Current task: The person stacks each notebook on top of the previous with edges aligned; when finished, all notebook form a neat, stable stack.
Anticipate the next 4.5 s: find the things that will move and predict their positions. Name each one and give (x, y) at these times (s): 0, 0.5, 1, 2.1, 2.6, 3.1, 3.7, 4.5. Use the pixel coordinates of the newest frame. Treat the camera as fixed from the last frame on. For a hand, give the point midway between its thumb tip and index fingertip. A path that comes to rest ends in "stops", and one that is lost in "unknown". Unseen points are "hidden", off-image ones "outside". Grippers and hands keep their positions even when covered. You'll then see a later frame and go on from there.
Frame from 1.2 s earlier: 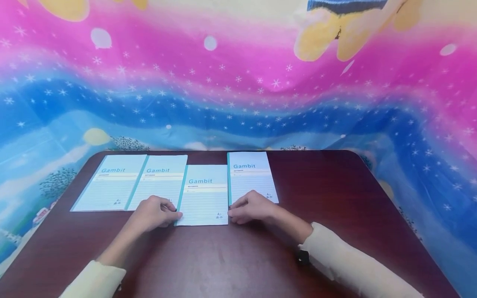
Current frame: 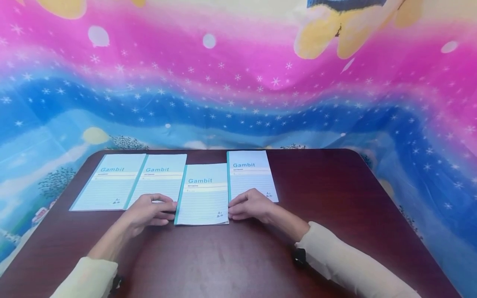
light blue Gambit notebook: (203, 193) (202, 191) (202, 182) (215, 175) (224, 171) (235, 167) (243, 169) (250, 171)
left hand: (177, 206) (183, 205) (181, 199) (196, 194) (203, 188) (212, 184) (221, 183) (228, 185)
right hand: (230, 211) (228, 213) (224, 214) (239, 203) (249, 198) (258, 194) (266, 192) (274, 194)

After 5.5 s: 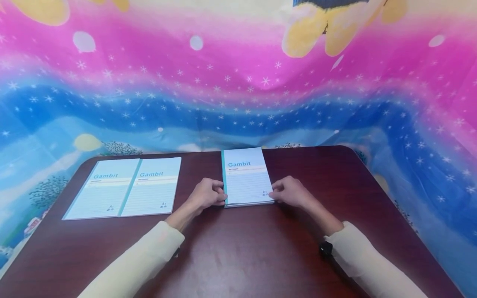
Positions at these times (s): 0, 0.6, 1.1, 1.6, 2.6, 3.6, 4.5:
left hand: (227, 191) (226, 191) (223, 192) (205, 190) (167, 192) (140, 195) (135, 197)
right hand: (272, 193) (271, 194) (268, 185) (245, 182) (200, 192) (176, 200) (173, 199)

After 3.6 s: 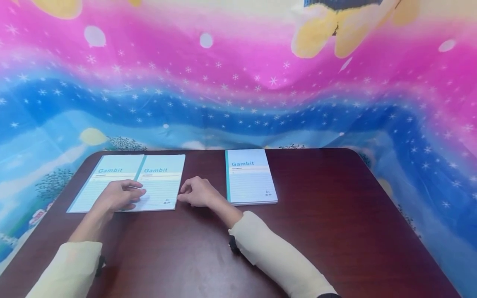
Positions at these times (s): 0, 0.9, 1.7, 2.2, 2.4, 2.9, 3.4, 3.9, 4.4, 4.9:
left hand: (145, 191) (139, 192) (141, 195) (143, 198) (145, 200) (146, 202) (139, 199) (138, 199) (136, 197) (136, 194)
right hand: (180, 197) (177, 196) (178, 197) (181, 202) (184, 205) (185, 207) (184, 204) stops

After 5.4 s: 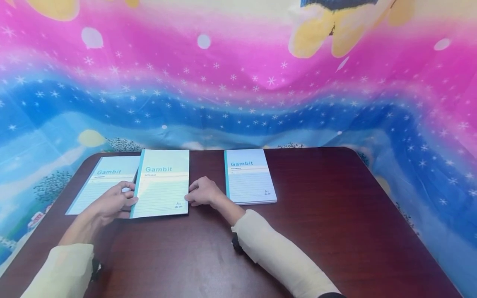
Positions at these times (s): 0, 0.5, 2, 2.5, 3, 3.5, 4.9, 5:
light blue Gambit notebook: (162, 182) (168, 180) (185, 171) (194, 170) (203, 168) (211, 167) (228, 166) (230, 166)
left hand: (139, 194) (146, 192) (163, 182) (171, 179) (179, 178) (187, 177) (205, 175) (207, 175)
right hand: (188, 196) (194, 191) (211, 179) (220, 176) (228, 176) (235, 176) (254, 175) (255, 175)

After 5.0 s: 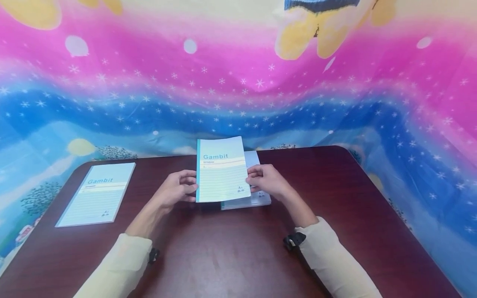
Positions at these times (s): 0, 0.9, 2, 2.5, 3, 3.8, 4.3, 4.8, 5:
light blue Gambit notebook: (222, 169) (231, 169) (242, 173) (243, 175) stops
left hand: (199, 180) (209, 179) (221, 182) (221, 185) (222, 186) (221, 186) (220, 185) (205, 182) (199, 182)
right hand: (248, 177) (257, 177) (266, 180) (267, 181) (268, 182) (268, 182) (263, 178) (244, 175) (236, 175)

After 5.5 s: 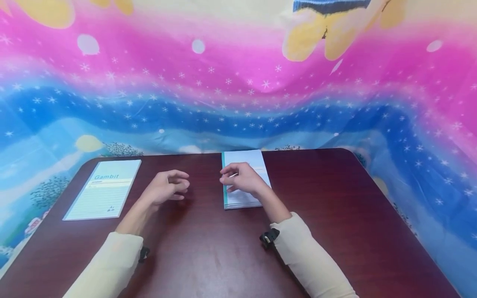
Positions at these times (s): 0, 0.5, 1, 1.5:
left hand: (190, 181) (175, 183) (156, 186) (134, 189)
right hand: (222, 178) (208, 182) (197, 188) (182, 193)

